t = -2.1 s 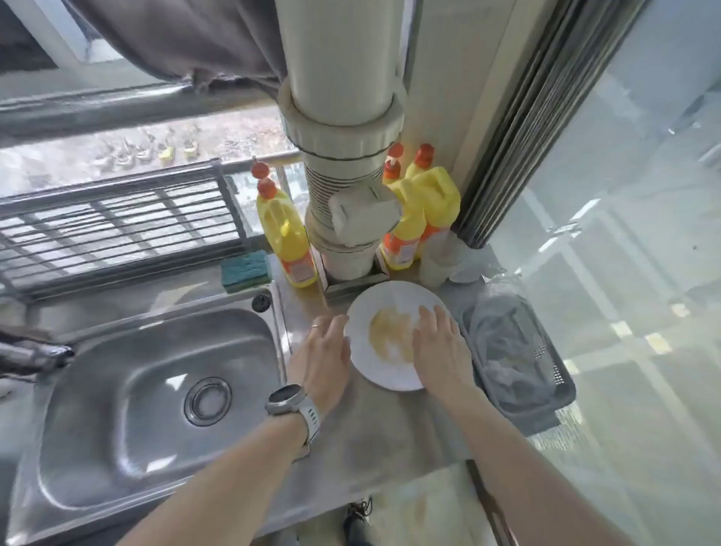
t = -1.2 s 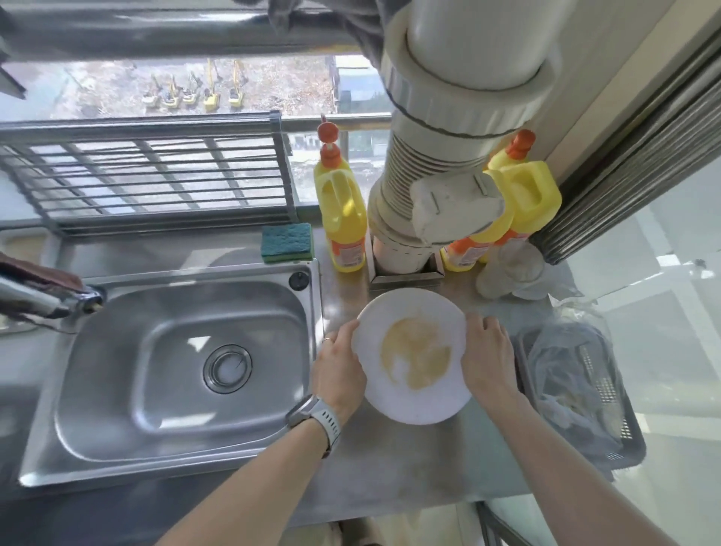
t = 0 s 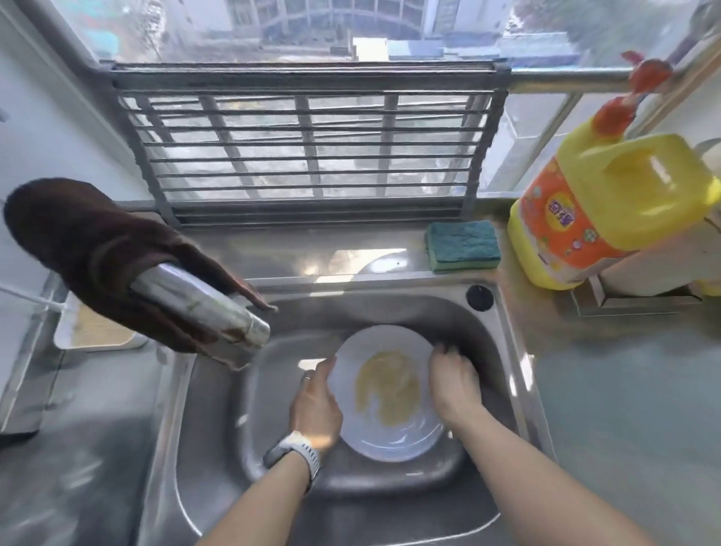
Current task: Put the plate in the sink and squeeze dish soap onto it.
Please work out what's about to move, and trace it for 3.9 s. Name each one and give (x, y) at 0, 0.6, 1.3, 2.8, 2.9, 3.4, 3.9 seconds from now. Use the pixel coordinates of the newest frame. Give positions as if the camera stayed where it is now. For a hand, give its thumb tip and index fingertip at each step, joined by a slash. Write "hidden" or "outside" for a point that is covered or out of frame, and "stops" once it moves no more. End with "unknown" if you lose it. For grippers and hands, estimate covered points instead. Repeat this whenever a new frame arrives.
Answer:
yellow dish soap bottle: (603, 205) (603, 205) (635, 187) (305, 459) (306, 455) (295, 466) (368, 447)
left hand: (325, 402)/(331, 361) (502, 313)/(505, 281) outside (294, 487)/(273, 499) (298, 482)/(278, 495) (288, 491)/(266, 511) outside
right hand: (452, 367)/(445, 359) (553, 313)/(564, 280) outside (341, 426)/(341, 423) (344, 422)/(347, 421) (327, 428)/(333, 430) (328, 499)/(365, 514)

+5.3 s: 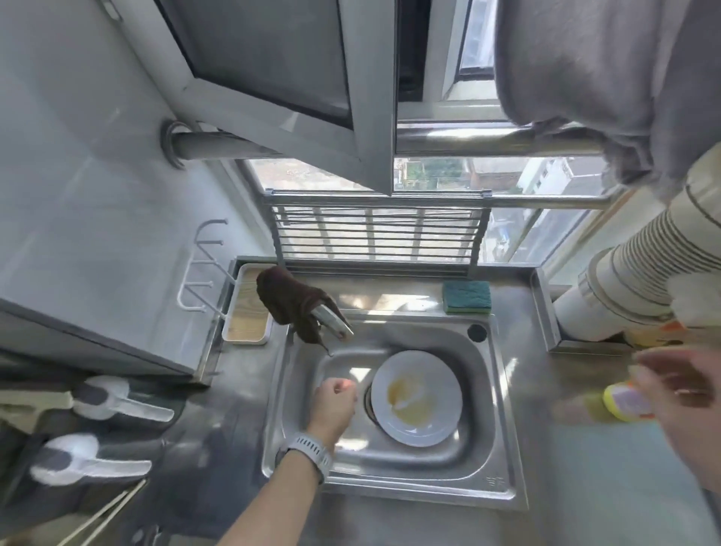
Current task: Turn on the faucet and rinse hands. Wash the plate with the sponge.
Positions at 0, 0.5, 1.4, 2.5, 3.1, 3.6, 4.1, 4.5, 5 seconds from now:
yellow dish soap bottle: (633, 400) (562, 379) (562, 379) (562, 379) hidden hidden hidden hidden hidden
green sponge: (466, 297) (466, 297) (466, 297) (458, 311) (416, 394) (394, 405) (411, 393) (398, 408) (401, 378)
left hand: (356, 391)/(359, 400) (306, 355)/(315, 353) (308, 342)/(316, 341) (372, 398)/(367, 398) (375, 407)/(370, 405) (374, 413)/(370, 405) stops
right hand: (609, 363)/(612, 350) (308, 333)/(312, 327) (332, 355)/(327, 356) (454, 328)/(463, 298) (419, 416)/(421, 384) (408, 423)/(403, 403) (413, 397)/(415, 381) (403, 408)/(401, 392) (402, 386)/(407, 372)

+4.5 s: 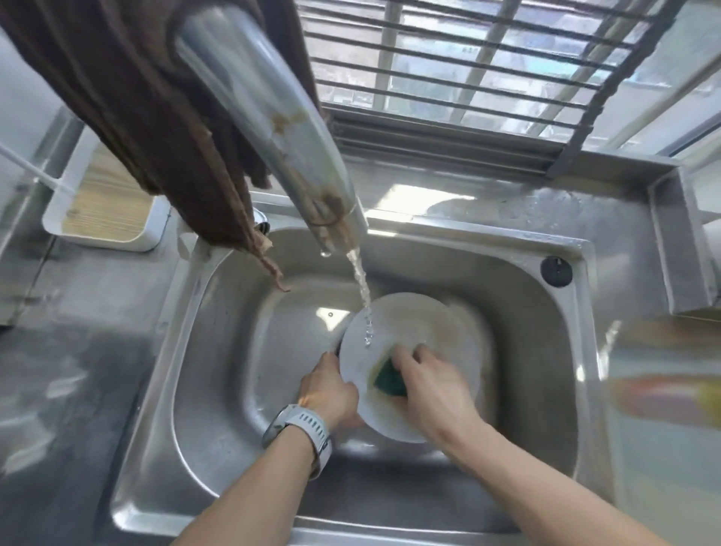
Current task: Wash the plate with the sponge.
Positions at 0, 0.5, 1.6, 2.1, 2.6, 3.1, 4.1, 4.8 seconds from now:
white plate: (409, 367) (404, 366) (401, 367) (403, 369) (403, 375) (393, 385) (385, 386) (410, 379)
green sponge: (393, 378) (399, 331) (413, 333) (390, 395) (368, 369) (381, 334) (373, 396) (347, 361)
left hand: (350, 386)/(347, 372) (349, 384)/(345, 374) (343, 392)/(352, 370) (348, 387)/(350, 366) (343, 373)/(348, 371) (342, 391)/(357, 370) (302, 326)/(326, 324) (305, 322)/(358, 342)
right hand: (401, 379)/(400, 355) (401, 344)/(410, 322) (417, 344)/(424, 321) (386, 396)/(397, 369) (369, 376)/(376, 351) (374, 345)/(383, 319) (363, 415)/(371, 374) (327, 378)/(339, 338)

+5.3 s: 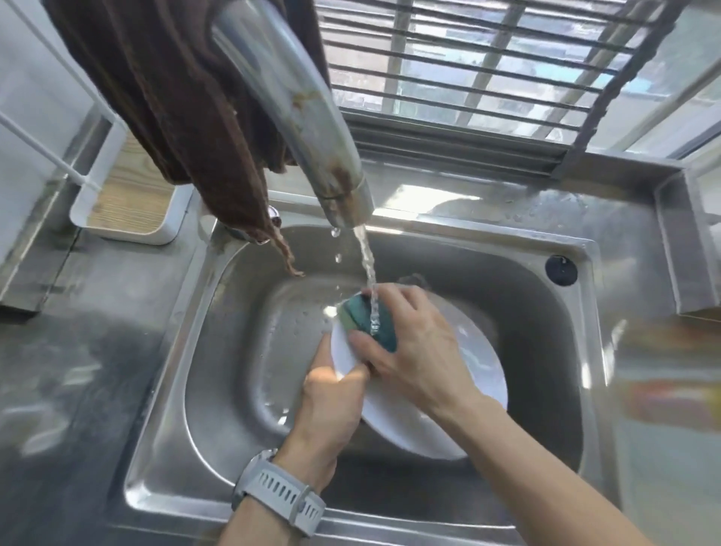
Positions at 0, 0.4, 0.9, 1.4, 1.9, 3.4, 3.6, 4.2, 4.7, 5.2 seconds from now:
white plate: (419, 374) (411, 386) (401, 379) (383, 354) (386, 345) (400, 359) (406, 365) (384, 397) (392, 356) (376, 350)
green sponge: (368, 321) (392, 310) (394, 314) (394, 338) (391, 372) (443, 314) (356, 316) (481, 351) (482, 324) (464, 306)
left hand: (368, 358)/(363, 325) (379, 380)/(369, 338) (355, 374)/(350, 338) (325, 332)/(336, 319) (322, 325)/(330, 313) (351, 340)/(351, 323) (360, 349)/(362, 328) (331, 376)/(326, 324) (354, 385)/(360, 381) (351, 360)/(345, 375)
right hand: (356, 335)/(365, 298) (379, 318)/(391, 289) (382, 320)/(393, 293) (382, 348)/(393, 316) (381, 392)/(385, 347) (428, 326)/(449, 285) (343, 335)/(358, 283) (456, 337)/(458, 331) (454, 302)/(454, 313) (449, 283)/(439, 292)

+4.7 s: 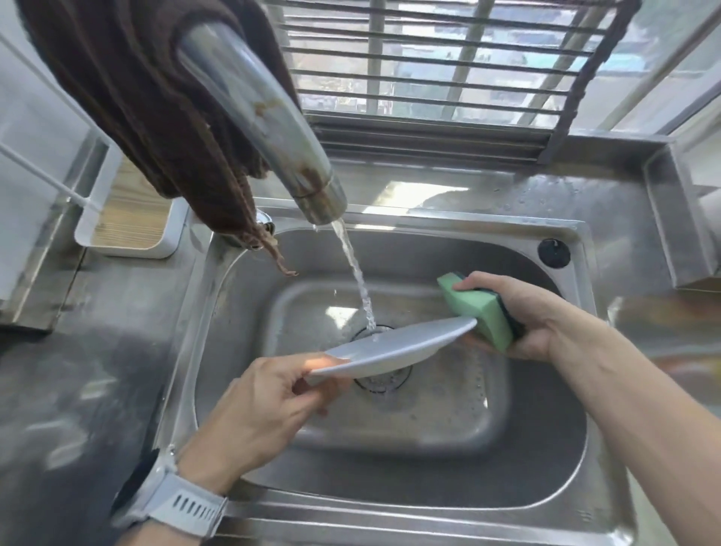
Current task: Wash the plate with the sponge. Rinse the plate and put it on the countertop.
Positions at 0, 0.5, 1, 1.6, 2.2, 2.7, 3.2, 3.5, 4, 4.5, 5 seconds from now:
white plate: (392, 349) (377, 345) (380, 359) (377, 375) (366, 363) (358, 345) (361, 363) (364, 357) (364, 341) (376, 330) (358, 347)
green sponge: (479, 312) (462, 294) (374, 319) (380, 289) (407, 297) (435, 315) (308, 328) (321, 374) (435, 300) (434, 359) (450, 348)
left hand: (355, 378)/(361, 374) (351, 354)/(347, 370) (353, 331)/(363, 316) (343, 360)/(348, 338) (331, 370)/(331, 343) (319, 360)/(313, 330) (255, 321)/(328, 312) (295, 310)/(358, 336) (297, 310)/(336, 305) (372, 348)/(390, 339) (368, 407)/(402, 375)
right hand: (450, 293)/(452, 304) (444, 275)/(436, 284) (349, 335)/(380, 291) (368, 298)/(380, 268) (396, 293)/(409, 275) (425, 310)/(445, 297) (304, 345)/(300, 303) (309, 403)/(301, 353) (423, 301)/(438, 278) (420, 351)/(434, 326) (419, 320)/(406, 330)

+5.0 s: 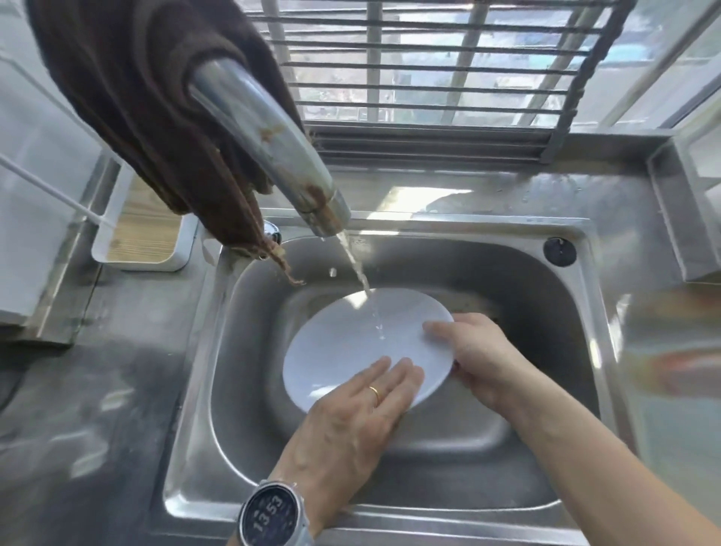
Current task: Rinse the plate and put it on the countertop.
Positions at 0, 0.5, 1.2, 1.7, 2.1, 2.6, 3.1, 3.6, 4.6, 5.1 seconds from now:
white plate: (367, 351) (374, 365) (396, 342) (385, 363) (379, 355) (374, 338) (399, 342) (375, 341) (381, 346) (390, 364)
green sponge: (455, 348) (472, 333) stops
left hand: (379, 410)/(411, 378) (441, 365)/(440, 307) (327, 322)/(336, 313) (298, 322)/(321, 323) (297, 326)/(317, 321) (295, 311)/(316, 305) (324, 303)/(342, 320) (319, 295)/(336, 306) (334, 330)/(316, 316) (304, 335)/(323, 329)
right hand: (426, 323)/(414, 333) (439, 335)/(423, 336) (459, 328)/(450, 320) (366, 323)/(373, 278) (369, 326)/(377, 278) (384, 372)/(392, 316) (447, 356)/(479, 293) (445, 334)/(434, 328) (444, 337)/(436, 328) (333, 352)/(319, 308)

